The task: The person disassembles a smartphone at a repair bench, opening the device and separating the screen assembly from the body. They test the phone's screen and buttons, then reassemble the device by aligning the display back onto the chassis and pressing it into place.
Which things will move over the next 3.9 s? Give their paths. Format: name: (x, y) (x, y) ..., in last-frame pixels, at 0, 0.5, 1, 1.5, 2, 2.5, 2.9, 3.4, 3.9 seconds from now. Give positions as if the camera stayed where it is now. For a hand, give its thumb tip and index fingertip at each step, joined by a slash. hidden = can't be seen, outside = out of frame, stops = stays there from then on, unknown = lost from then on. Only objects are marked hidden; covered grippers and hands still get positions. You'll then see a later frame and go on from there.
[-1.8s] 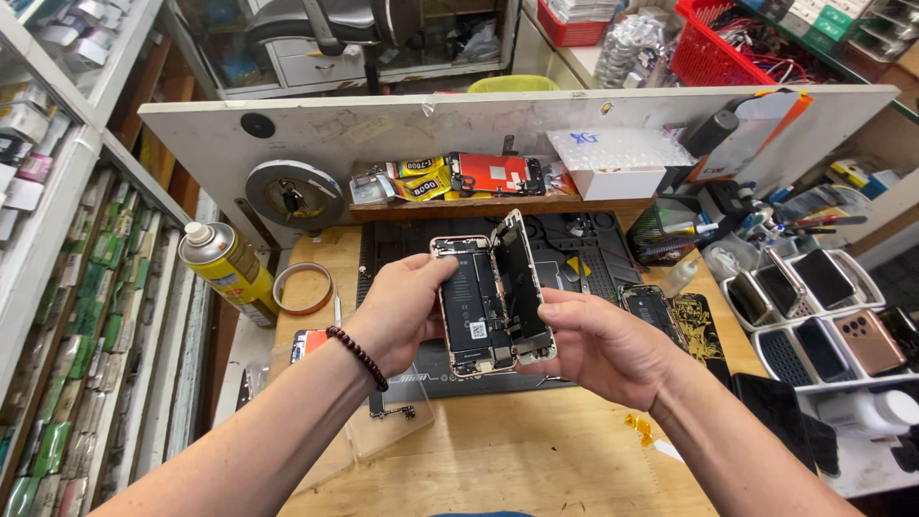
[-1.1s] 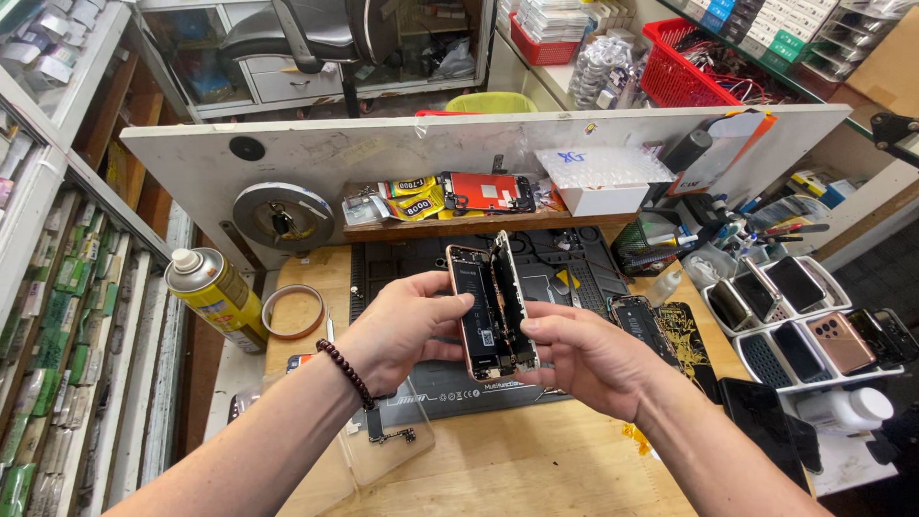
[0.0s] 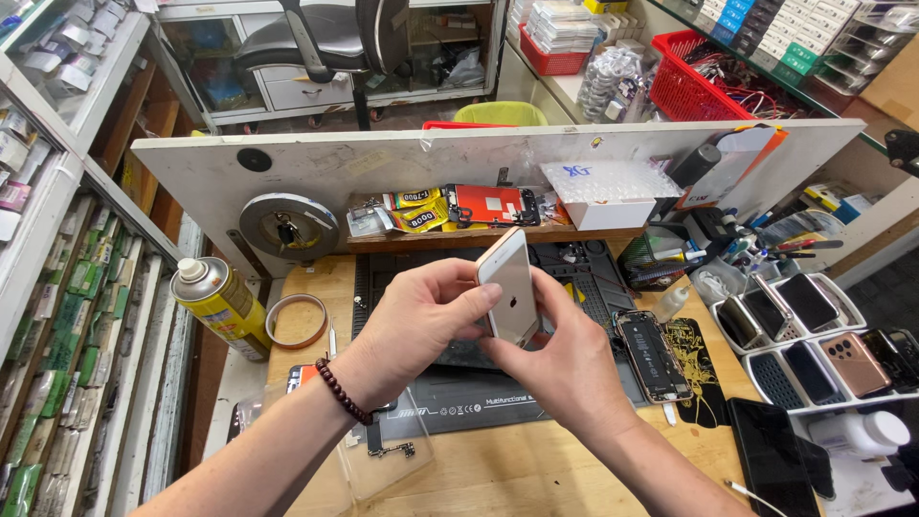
rose-gold iPhone with white screen: (510, 292) (501, 283) (510, 293) (549, 289) (550, 293) (545, 297) (498, 289) (496, 294) (485, 286)
left hand: (494, 292)/(506, 282) (507, 352)/(524, 227) (506, 253)/(489, 227) (480, 240)/(493, 245) (464, 235)/(492, 247) (467, 255)/(488, 254) (480, 241)/(490, 248) (481, 265)/(499, 263) (453, 261)/(476, 258)
right hand: (486, 343)/(519, 264) (491, 358)/(503, 264) (543, 290)/(473, 296) (594, 268)/(491, 294) (597, 273)/(497, 302) (586, 275)/(495, 308) (499, 296)/(477, 298) (478, 318)/(490, 292) (515, 288)/(497, 274)

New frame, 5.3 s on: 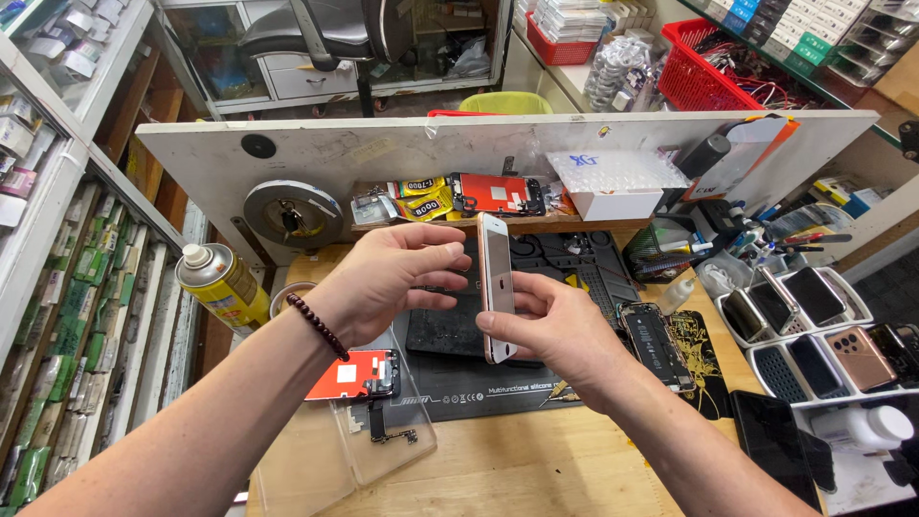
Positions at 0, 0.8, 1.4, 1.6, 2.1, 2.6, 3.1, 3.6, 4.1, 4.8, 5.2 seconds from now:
rose-gold iPhone with white screen: (495, 286) (495, 295) (511, 291) (520, 284) (519, 288) (516, 292) (517, 292) (513, 292) (477, 272) (486, 300) (486, 297)
left hand: (452, 248)/(464, 239) (492, 297)/(502, 278) (483, 267)/(469, 236) (467, 262)/(467, 244) (452, 256)/(462, 253) (441, 256)/(454, 256) (445, 261)/(458, 260) (457, 277)/(458, 262) (484, 277)/(499, 284) (468, 295)/(486, 292) (468, 294)/(486, 286)
right hand: (486, 322)/(494, 282) (486, 331)/(485, 293) (540, 291)/(484, 293) (569, 266)/(496, 272) (560, 275)/(495, 279) (558, 278)/(494, 285) (556, 278)/(494, 283) (555, 277)/(491, 284) (504, 301)/(488, 283) (476, 336)/(505, 284) (479, 349)/(498, 283)

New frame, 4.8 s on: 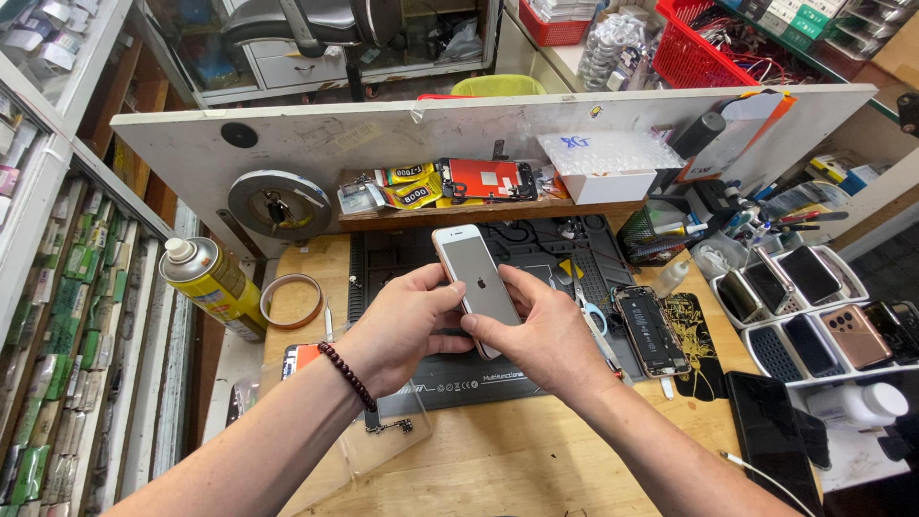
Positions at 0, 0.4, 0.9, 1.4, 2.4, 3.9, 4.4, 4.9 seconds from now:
left hand: (461, 283)/(480, 279) (461, 282)/(479, 273) (444, 275)/(468, 269) (438, 273)/(460, 265) (442, 272)/(467, 266) (455, 265)/(480, 258) (456, 263)/(482, 258) (478, 291)/(477, 275)
right hand: (470, 324)/(498, 271) (473, 337)/(491, 270) (504, 293)/(488, 278) (484, 345)/(480, 279) (486, 321)/(481, 282) (505, 278)/(503, 247) (502, 283)/(501, 246) (492, 294)/(493, 264)

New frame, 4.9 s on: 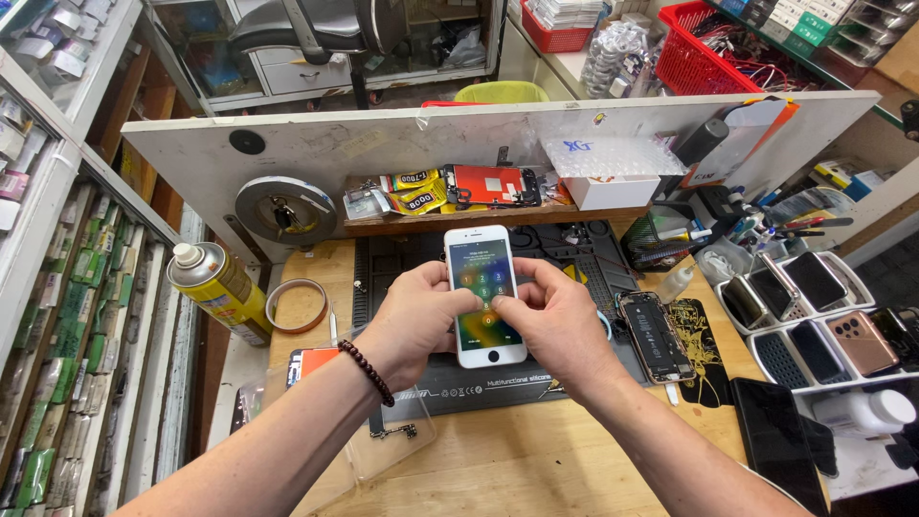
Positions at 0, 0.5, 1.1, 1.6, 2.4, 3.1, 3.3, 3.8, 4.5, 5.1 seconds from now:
rose-gold iPhone with white screen: (484, 296) (492, 292) (464, 277) (470, 284) (470, 276) (471, 280) (475, 280) (481, 282) stops
left hand: (482, 297)/(481, 281) (464, 270)/(488, 274) (435, 242)/(479, 247) (439, 259)/(473, 251) (444, 248)/(477, 243) (443, 253)/(473, 245) (447, 252)/(479, 245) (453, 255)/(487, 246) (456, 252)/(488, 247) (457, 266)/(478, 253)
right hand: (496, 299)/(497, 270) (500, 294)/(503, 266) (491, 290)/(492, 255) (467, 326)/(470, 272) (470, 339)/(478, 283) (499, 286)/(508, 252) (499, 284)/(503, 252) (506, 286)/(512, 253) (506, 292)/(514, 254) (474, 318)/(498, 277)

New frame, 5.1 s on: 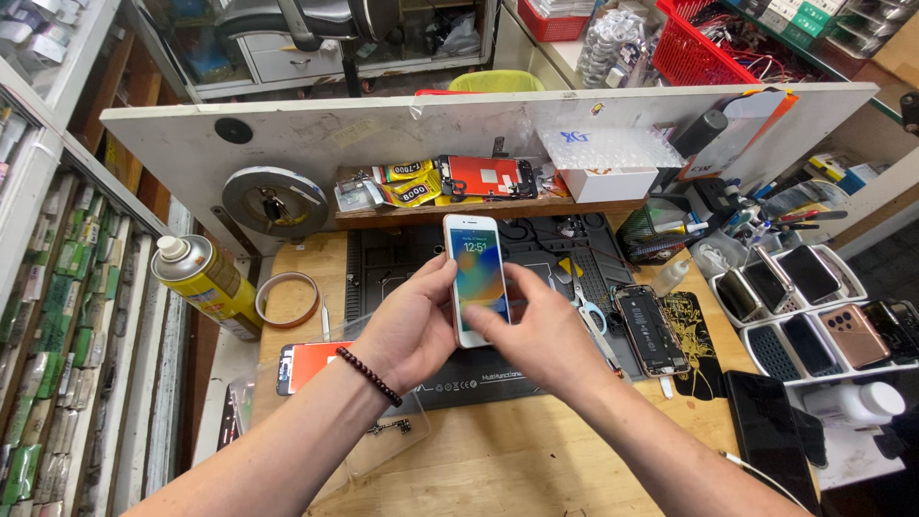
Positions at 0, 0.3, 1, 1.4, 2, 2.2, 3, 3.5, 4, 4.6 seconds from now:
rose-gold iPhone with white screen: (477, 280) (477, 297) (491, 319) (491, 321) (482, 320) (481, 320) (479, 317) (479, 318) (474, 320) (476, 309)
left hand: (451, 258)/(472, 246) (460, 307)/(479, 298) (452, 346)/(465, 280) (450, 348)/(459, 285) (441, 346)/(451, 288) (439, 346)/(449, 286) (439, 346)/(447, 283) (435, 349)/(445, 290) (435, 349)/(445, 278) (447, 303)/(447, 312)
right hand: (469, 311)/(493, 270) (493, 348)/(506, 276) (519, 352)/(518, 285) (513, 352)/(520, 291) (505, 353)/(512, 294) (502, 351)/(511, 289) (507, 348)/(507, 276) (508, 348)/(506, 280) (495, 354)/(500, 298) (480, 341)/(501, 305)

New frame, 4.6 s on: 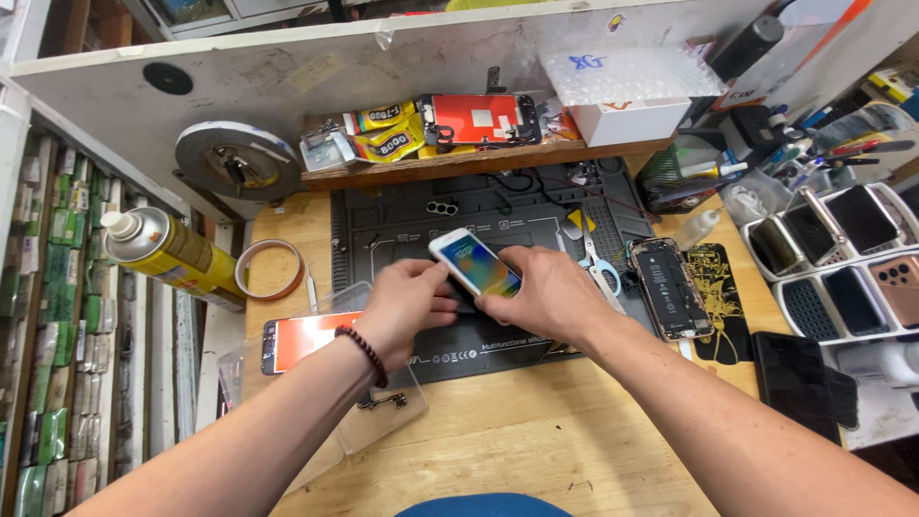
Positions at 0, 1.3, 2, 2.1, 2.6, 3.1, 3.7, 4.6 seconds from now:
rose-gold iPhone with white screen: (478, 267) (473, 262) (491, 250) (490, 250) (490, 251) (490, 257) (496, 266) (501, 266)
left hand: (446, 263)/(449, 271) (429, 247)/(453, 243) (463, 270)/(476, 237) (463, 271)/(476, 236) (468, 274)/(476, 235) (460, 263)/(475, 238) (448, 247)/(470, 260) (446, 255)/(468, 259)
right hand: (483, 303)/(505, 262) (516, 267)/(498, 258) (551, 239)/(513, 244) (552, 238)/(511, 243) (550, 251)/(508, 237) (553, 248)/(510, 253) (550, 257)/(512, 254) (560, 248)/(523, 256)

